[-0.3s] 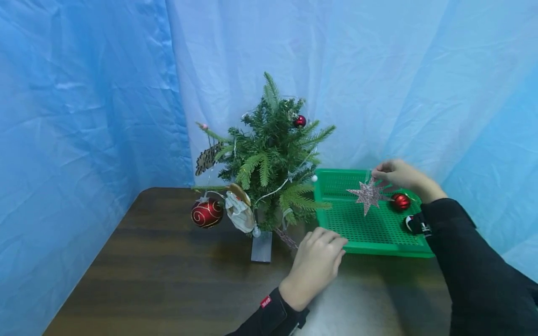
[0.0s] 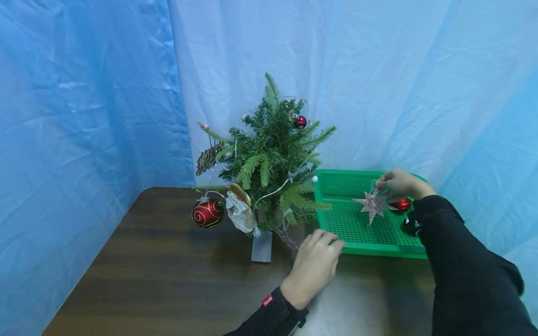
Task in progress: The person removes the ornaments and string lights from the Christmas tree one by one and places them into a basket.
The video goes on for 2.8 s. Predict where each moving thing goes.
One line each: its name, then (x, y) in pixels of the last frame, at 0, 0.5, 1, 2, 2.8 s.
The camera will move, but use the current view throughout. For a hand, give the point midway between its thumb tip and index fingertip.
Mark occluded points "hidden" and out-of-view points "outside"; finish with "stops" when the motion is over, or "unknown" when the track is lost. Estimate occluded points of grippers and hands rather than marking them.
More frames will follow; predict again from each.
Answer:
solid pink glitter star ornament: (373, 204) (374, 211) (374, 213) stops
right hand: (373, 185) (374, 192) (376, 195) (372, 202) (360, 146)

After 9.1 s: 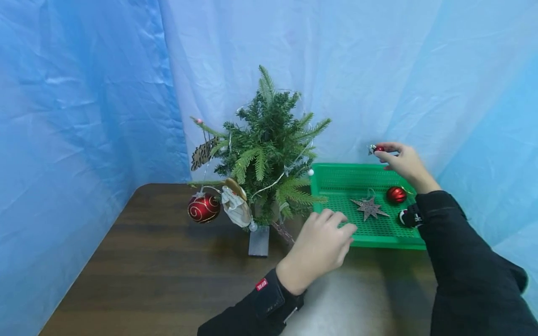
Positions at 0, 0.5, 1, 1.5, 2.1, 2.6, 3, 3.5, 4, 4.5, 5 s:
small shiny red bauble: (378, 149) hidden hidden hidden (377, 199) stops
left hand: (351, 233) (346, 241) (337, 239) (337, 239) (337, 239) (337, 235) (333, 228) (285, 228) (281, 233) stops
right hand: (372, 149) (376, 182) (378, 191) (376, 195) (374, 190) (363, 174) (360, 165) (350, 185) (306, 213) (290, 216) (284, 208)

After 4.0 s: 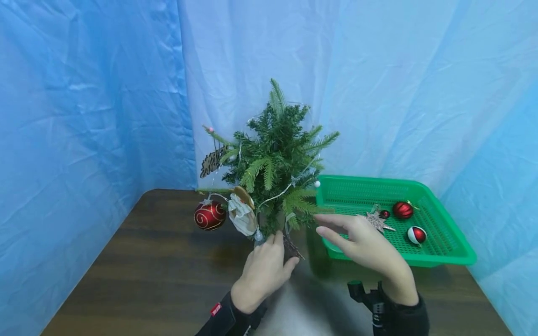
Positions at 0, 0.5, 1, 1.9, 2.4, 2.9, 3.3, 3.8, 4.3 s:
openwork pink glitter star ornament: (291, 245) (291, 245) (291, 245) (295, 246) (294, 245) (296, 251) (297, 255) (299, 256) (301, 251)
left hand: (286, 243) (287, 243) (286, 243) (293, 243) (294, 243) (300, 249) (303, 254) (304, 256) (301, 251)
right hand: (312, 223) (296, 225) (290, 218) (290, 220) (293, 218) (303, 228) (315, 230) (312, 235) (312, 237)

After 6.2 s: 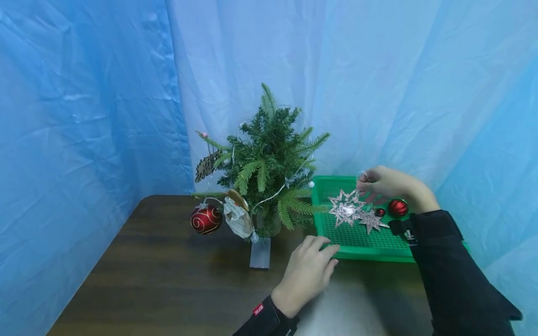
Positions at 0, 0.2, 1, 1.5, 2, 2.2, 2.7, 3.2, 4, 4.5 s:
openwork pink glitter star ornament: (347, 208) (343, 213) (335, 220) (335, 222) (336, 223) stops
left hand: (336, 254) (331, 251) (329, 247) (329, 248) (329, 248) (329, 248) (329, 247) (329, 248) (322, 247) (264, 223)
right hand: (353, 189) (346, 193) (339, 202) (342, 208) (346, 212) (346, 213) (345, 213) (345, 203) (348, 185) (344, 194)

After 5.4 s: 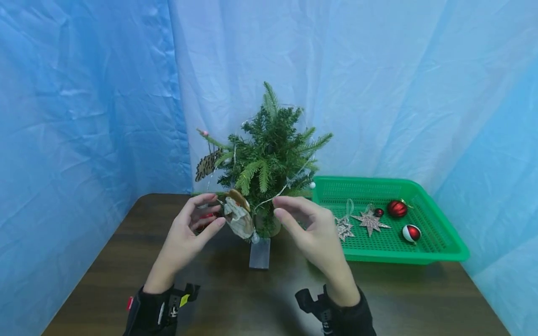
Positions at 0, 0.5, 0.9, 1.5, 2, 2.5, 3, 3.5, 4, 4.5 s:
white Santa ornament with brown hat: (239, 215) (239, 215) (239, 215) (234, 219) (226, 225) (229, 229) (239, 234) (249, 234) (253, 235) (271, 234)
left hand: (216, 207) (224, 211) (227, 211) (220, 220) (215, 220) (218, 223) (230, 229) (240, 231) (244, 233) (261, 231)
right hand: (275, 206) (259, 203) (250, 203) (249, 197) (246, 186) (249, 188) (260, 215) (268, 225) (271, 224) (289, 216)

